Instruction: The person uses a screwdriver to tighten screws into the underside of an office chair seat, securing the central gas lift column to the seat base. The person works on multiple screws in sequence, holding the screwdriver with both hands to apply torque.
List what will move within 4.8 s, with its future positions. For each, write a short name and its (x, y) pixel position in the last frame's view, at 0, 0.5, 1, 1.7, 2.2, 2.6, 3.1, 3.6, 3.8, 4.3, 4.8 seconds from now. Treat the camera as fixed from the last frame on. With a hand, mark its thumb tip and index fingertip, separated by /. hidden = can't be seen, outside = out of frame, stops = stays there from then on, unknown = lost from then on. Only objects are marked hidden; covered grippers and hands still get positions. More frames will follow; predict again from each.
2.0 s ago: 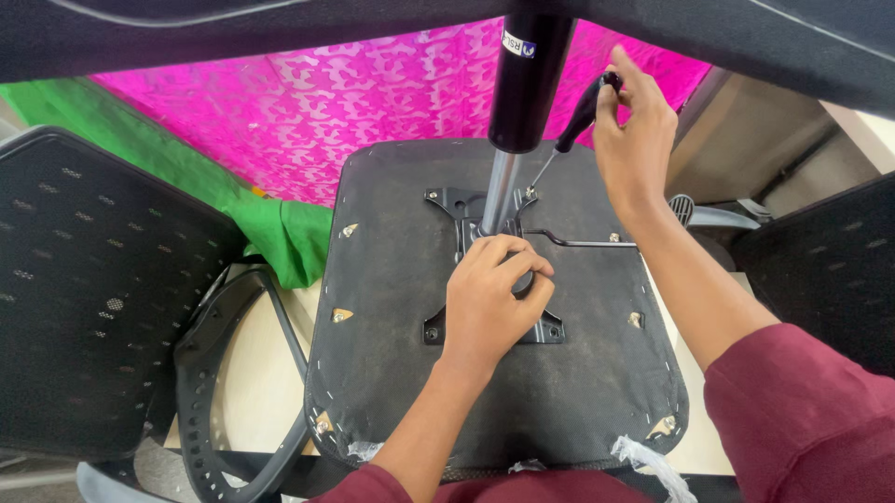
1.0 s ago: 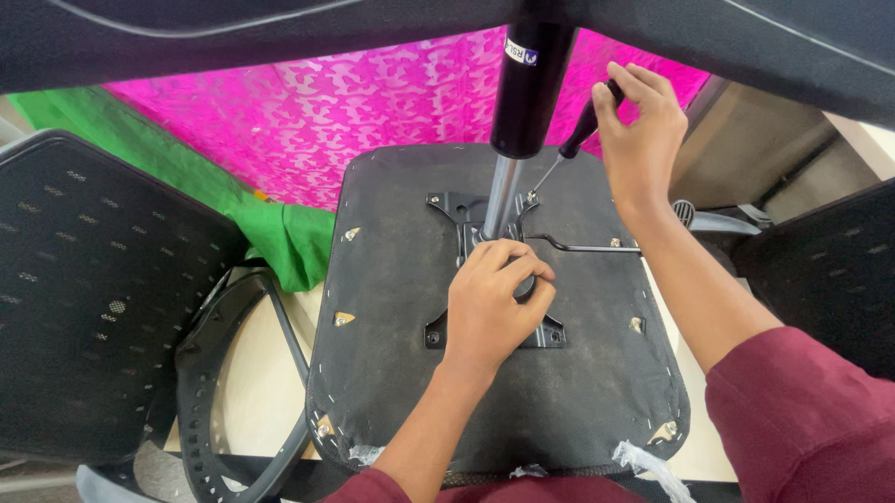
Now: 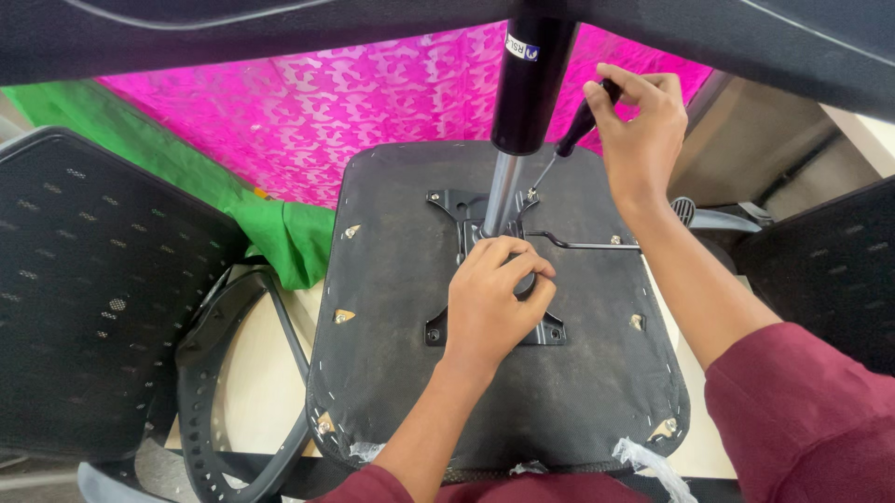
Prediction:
right hand: (593, 96)/(606, 72) (597, 93)/(611, 78) (602, 93)/(615, 73) (614, 81)/(622, 49) (598, 74)/(612, 51) (604, 77)/(612, 46) (595, 71)/(602, 45) (592, 81)/(606, 58) (604, 81)/(613, 46) (598, 88)/(614, 52) (602, 91)/(617, 47)

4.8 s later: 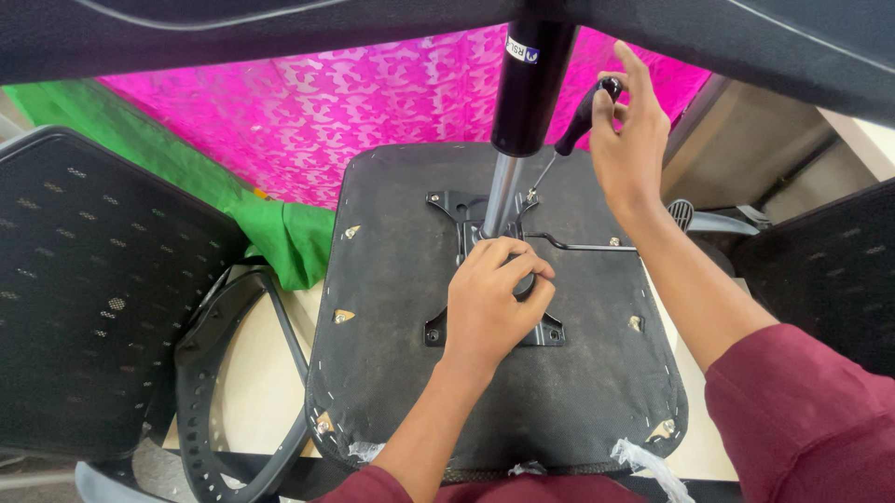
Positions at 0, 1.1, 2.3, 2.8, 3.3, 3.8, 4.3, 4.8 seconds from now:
right hand: (601, 92)/(617, 48) (592, 88)/(609, 55) (587, 88)/(601, 62) (597, 85)/(604, 55) (603, 84)/(613, 51) (596, 93)/(606, 58) (598, 91)/(609, 68) (592, 89)/(607, 60)

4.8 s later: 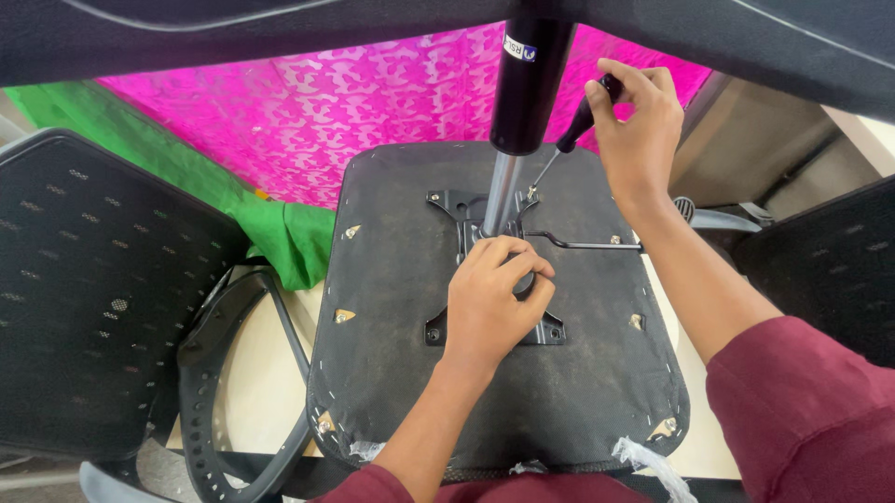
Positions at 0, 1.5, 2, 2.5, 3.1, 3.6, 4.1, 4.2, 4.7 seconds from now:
right hand: (591, 87)/(606, 58) (589, 90)/(599, 58) (589, 88)/(600, 57) (594, 87)/(613, 60) (593, 91)/(603, 62) (596, 87)/(608, 58) (595, 85)/(604, 61) (603, 85)/(609, 58) (586, 106)/(606, 68)

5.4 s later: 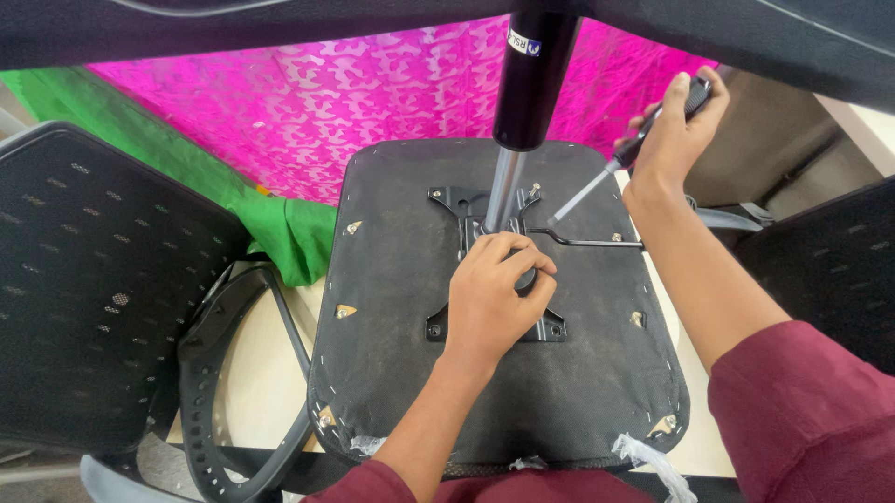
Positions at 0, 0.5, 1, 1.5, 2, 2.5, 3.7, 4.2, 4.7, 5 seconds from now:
black-handled screwdriver: (632, 148) (586, 214) (569, 210) (567, 214) (617, 255) (611, 306) (529, 267) (440, 180) (411, 156) (415, 152)
silver screw: (536, 189) (537, 189) (543, 192) (549, 196) (557, 201) (529, 288) (480, 347) stops
left hand: (545, 273)/(544, 272) (545, 273)/(545, 272) (545, 274)/(545, 271) (547, 273)/(544, 270) (552, 266)/(538, 241) (519, 298)/(514, 289) (462, 287)/(447, 266) (452, 217)/(418, 143) (413, 157)/(383, 102) (416, 148)/(388, 92)
right hand: (678, 86)/(689, 78) (588, 162)/(555, 190) (571, 159)/(550, 188) (546, 160)/(547, 175) (582, 192)/(578, 199) (560, 253)/(543, 260) (534, 174)/(476, 142) (443, 205)/(454, 141) (447, 264)/(456, 261) (445, 270)/(453, 270)

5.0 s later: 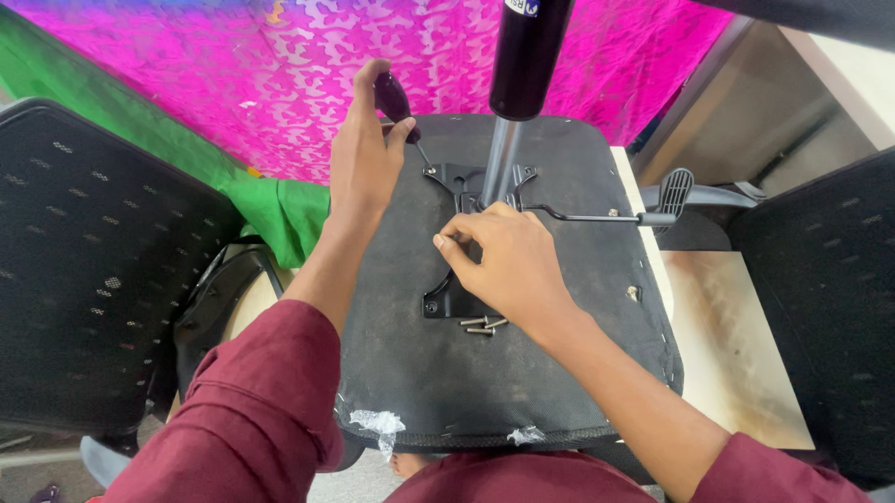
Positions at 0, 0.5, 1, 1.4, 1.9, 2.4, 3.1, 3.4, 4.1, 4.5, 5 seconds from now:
black-handled screwdriver: (407, 126) (412, 119) (426, 111) (427, 116) (433, 121) (425, 127) (423, 121) (428, 118) stops
left hand: (408, 122)/(378, 62) (414, 98)/(392, 46) (439, 78)/(414, 42) (447, 74)/(432, 55) (459, 90)/(444, 59) (446, 87)/(422, 72) (433, 77)/(403, 58) (441, 79)/(411, 63) (426, 66)/(413, 36) (432, 70)/(406, 53) (435, 62)/(426, 36)

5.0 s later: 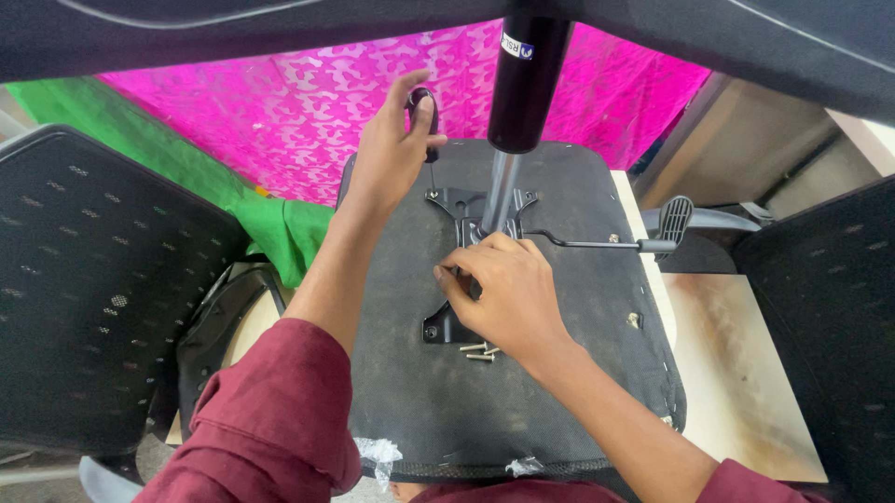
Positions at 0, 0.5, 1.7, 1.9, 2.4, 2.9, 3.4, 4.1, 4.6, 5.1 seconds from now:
left hand: (435, 96)/(427, 71) (439, 106)/(430, 80) (438, 96)/(418, 59) (445, 99)/(425, 78) (440, 105)/(426, 77) (442, 97)/(438, 69) (439, 97)/(430, 82) (441, 101)/(407, 94) (436, 98)/(400, 87) (431, 92)/(401, 98)

